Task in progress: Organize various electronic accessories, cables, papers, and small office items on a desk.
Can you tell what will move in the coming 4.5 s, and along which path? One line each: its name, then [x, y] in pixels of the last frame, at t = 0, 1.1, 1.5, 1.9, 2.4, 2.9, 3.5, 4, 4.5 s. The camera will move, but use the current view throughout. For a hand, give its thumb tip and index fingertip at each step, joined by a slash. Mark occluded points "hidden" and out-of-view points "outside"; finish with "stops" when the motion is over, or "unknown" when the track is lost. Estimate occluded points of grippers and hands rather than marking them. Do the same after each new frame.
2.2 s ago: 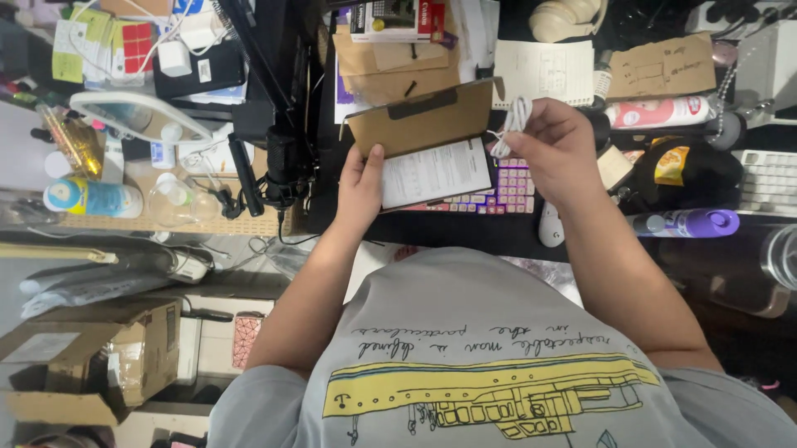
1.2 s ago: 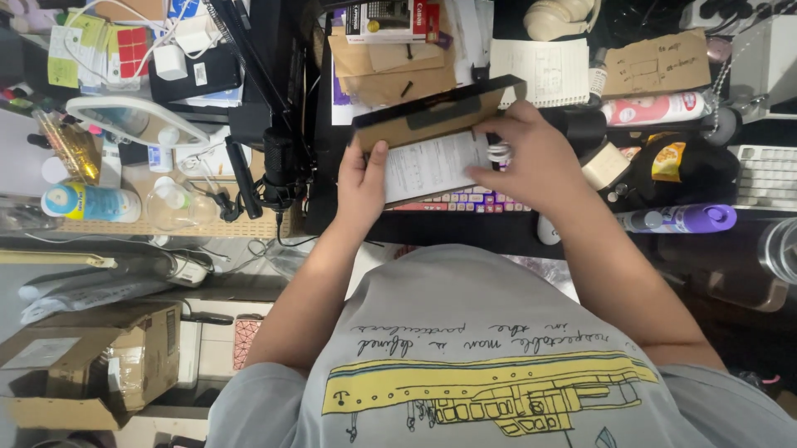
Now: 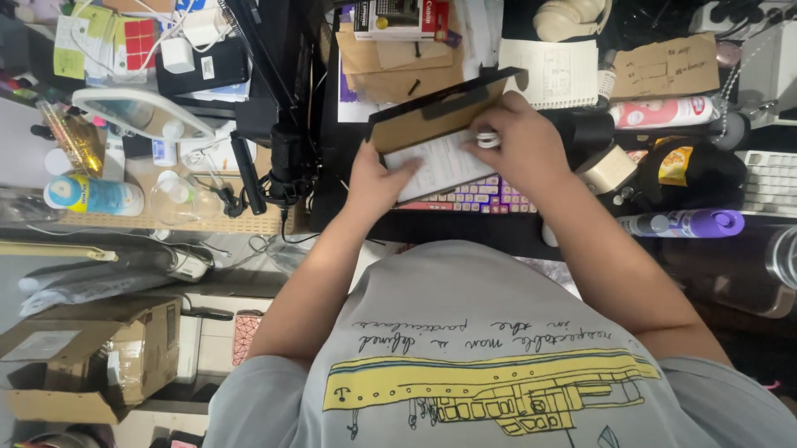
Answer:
black Cube Baby box: [441, 137] [429, 134] [432, 124] [428, 113] [430, 127] [430, 128] [439, 132] [433, 112] [439, 111]
coiled white cable: [488, 139] [492, 150] [485, 156] [487, 153] [581, 101] [576, 108] [478, 144] [447, 162] [452, 153]
coiled black cable: hidden hidden hidden hidden [558, 80] [546, 98] [443, 156] [446, 144] [452, 127]
white instruction leaflet: [438, 165] [431, 145] [440, 152] [438, 147] [442, 154] [438, 155] [413, 166] [408, 158] [413, 141]
left hand: [415, 160]/[401, 130] [392, 153]/[391, 128] [401, 159]/[397, 130] [396, 153]/[392, 120] [395, 148]/[392, 122] [397, 149]/[393, 122] [397, 139]/[402, 128] [381, 112]/[391, 96] [379, 106]/[389, 83]
right hand: [468, 147]/[482, 132] [495, 148]/[472, 136] [488, 168]/[487, 156] [483, 169]/[481, 154] [574, 87]/[539, 101] [542, 114]/[523, 108] [466, 165]/[460, 129] [477, 147]/[458, 125] [479, 138]/[496, 76]

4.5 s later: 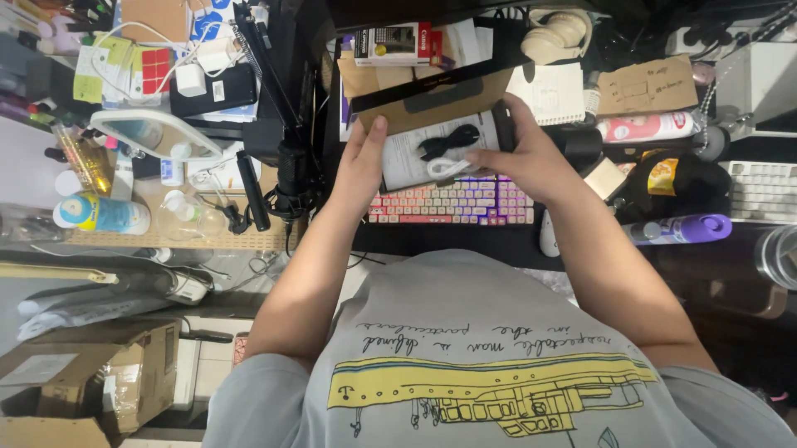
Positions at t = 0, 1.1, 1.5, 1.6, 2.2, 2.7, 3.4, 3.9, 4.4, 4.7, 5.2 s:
black Cube Baby box: [436, 127] [427, 130] [427, 148] [430, 149] [419, 151] [383, 123] [366, 129] [371, 124] [373, 126] [373, 124] [388, 170]
coiled black cable: [448, 142] [438, 154] [433, 159] [435, 160] [423, 166] hidden hidden hidden hidden hidden hidden
white instruction leaflet: [411, 156] [394, 171] [388, 177] [388, 178] [376, 182] hidden hidden hidden hidden hidden hidden
left hand: [379, 122]/[388, 101] [342, 132]/[359, 111] [331, 134]/[362, 129] [332, 134]/[364, 130] [321, 137]/[352, 131] [317, 153]/[309, 136] [333, 196]/[293, 148] [350, 206]/[299, 156] [357, 208]/[301, 150] [351, 208]/[297, 148] [348, 242]/[315, 180]
right hand: [474, 152]/[489, 95] [502, 93]/[474, 72] [506, 109]/[460, 95] [507, 108]/[458, 98] [502, 115]/[454, 96] [465, 107]/[443, 76] [431, 105]/[427, 68] [449, 78]/[436, 59] [449, 81]/[437, 61] [450, 92]/[442, 64] [467, 182]/[419, 92]

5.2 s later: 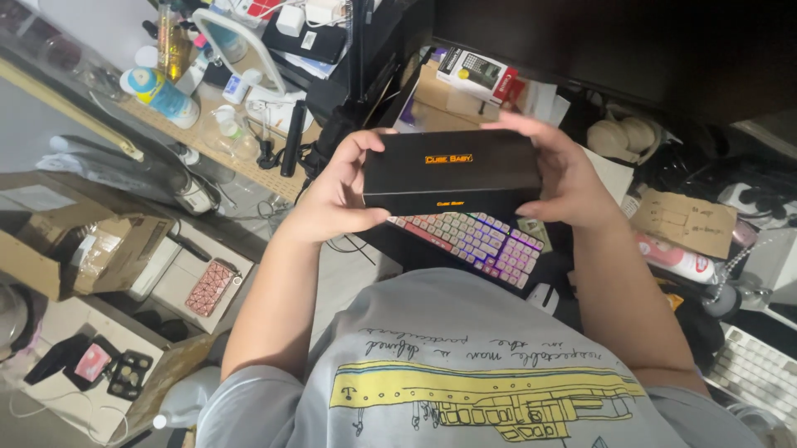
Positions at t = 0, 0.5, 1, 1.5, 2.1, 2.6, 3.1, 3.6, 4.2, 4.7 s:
black Cube Baby box: [451, 171] [407, 188] [306, 194] [235, 147] [213, 127] [214, 128] [242, 125] [243, 121] [234, 128] [246, 149]
left hand: [381, 219]/[382, 149] [358, 247]/[340, 178] [226, 234]/[235, 195] [166, 197]/[124, 170] [150, 175]/[89, 149] [169, 190]/[83, 148] [161, 214]/[113, 138] [135, 197]/[102, 137] [149, 212]/[99, 150] [162, 221]/[124, 150]
right hand: [517, 213]/[512, 113] [488, 229]/[447, 134] [369, 199]/[351, 154] [276, 150]/[261, 113] [249, 118]/[242, 101] [248, 122]/[248, 107] [285, 104]/[279, 88] [287, 95]/[283, 84] [263, 117]/[261, 67] [266, 168]/[216, 78]

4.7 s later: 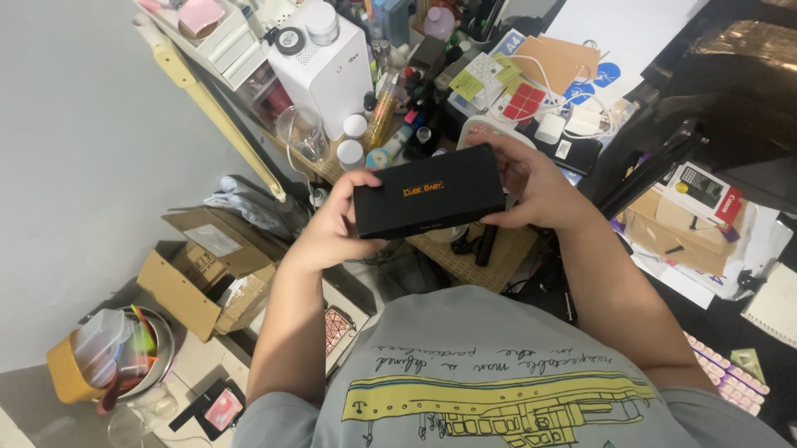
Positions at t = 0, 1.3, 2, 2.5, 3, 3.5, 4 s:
black Cube Baby box: [427, 193] [398, 32] [403, 23] stops
Canon calculator box: [704, 192] [704, 192] [704, 192] [704, 192] [689, 180] [720, 191] outside
left hand: [381, 247]/[377, 183] [414, 73]/[384, 44] [530, 141]/[513, 105] [605, 247]/[604, 231] [610, 248]/[612, 241] [630, 245]/[630, 240] [624, 260]/[624, 247]
right hand: [487, 223]/[470, 141] [601, 249]/[620, 225] [692, 290]/[696, 282] [709, 230]/[704, 229] [688, 204]/[683, 208] [697, 226]/[695, 223] [788, 318]/[780, 313]

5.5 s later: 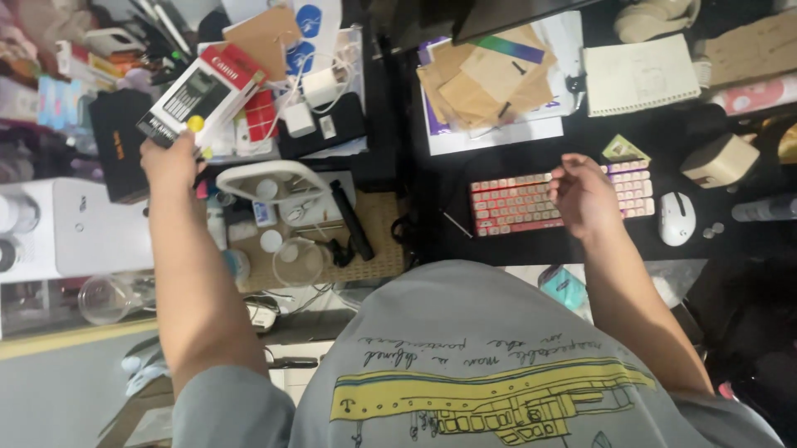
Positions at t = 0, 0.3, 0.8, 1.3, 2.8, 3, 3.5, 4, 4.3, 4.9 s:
Canon calculator box: [199, 96] [196, 100] [183, 102] stops
small round black accessory: [575, 83] [575, 83] [575, 83] [575, 83] [549, 67] [546, 69] [524, 101] [443, 185] [311, 229] [252, 201]
small black peg: [503, 109] [503, 109] [503, 109] [482, 106] hidden hidden hidden hidden hidden hidden
left hand: [187, 128]/[171, 130] [189, 135]/[155, 134] [258, 156]/[237, 148] [352, 169]/[339, 158] [488, 147]/[485, 136] [489, 150]/[484, 138] [484, 148]/[479, 133] [436, 201]/[428, 187] [314, 243]/[303, 229] [254, 204]/[249, 195]
right hand: [571, 166]/[567, 158] [556, 114]/[552, 110] [509, 68]/[508, 51] [491, 88]/[488, 74] [542, 68]/[554, 62] [543, 68]/[551, 65] [543, 83]/[551, 93] [445, 162]/[440, 171] [367, 214]/[347, 205] [330, 200]/[326, 186]

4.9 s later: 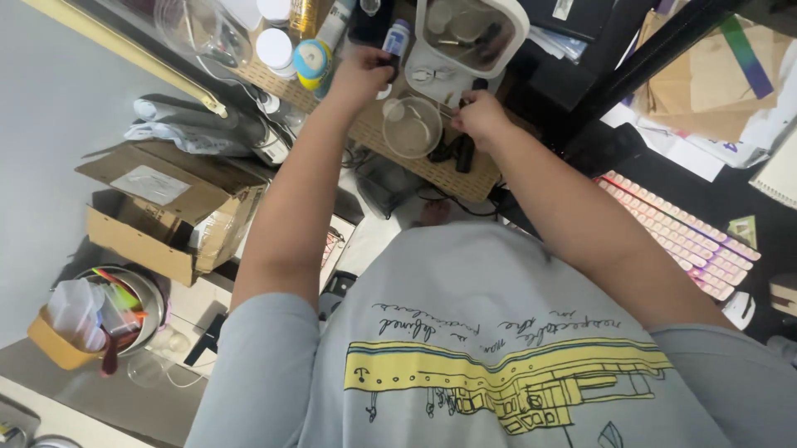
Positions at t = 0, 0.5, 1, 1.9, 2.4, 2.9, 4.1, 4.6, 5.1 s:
rainbow ruler: [743, 52] [743, 52] [737, 50] [725, 46] [699, 72] [663, 148] [675, 146] hidden hidden
square cardboard piece: [722, 67] [722, 67] [722, 67] [722, 67] [699, 85] [709, 116] [709, 116] [709, 116] [699, 117]
left hand: [390, 69]/[387, 55] [390, 70]/[393, 60] [406, 84]/[402, 114] [634, 184]/[618, 210] [638, 176]/[633, 192] [607, 136]/[595, 128] [623, 106]/[624, 87] outside outside
right hand: [456, 113]/[457, 94] [443, 115]/[450, 87] [632, 171]/[610, 171] [708, 91]/[731, 59] [691, 123]/[705, 112] [710, 211]/[702, 201] [733, 184]/[734, 170] [712, 175]/[709, 171] [675, 151]/[713, 168]

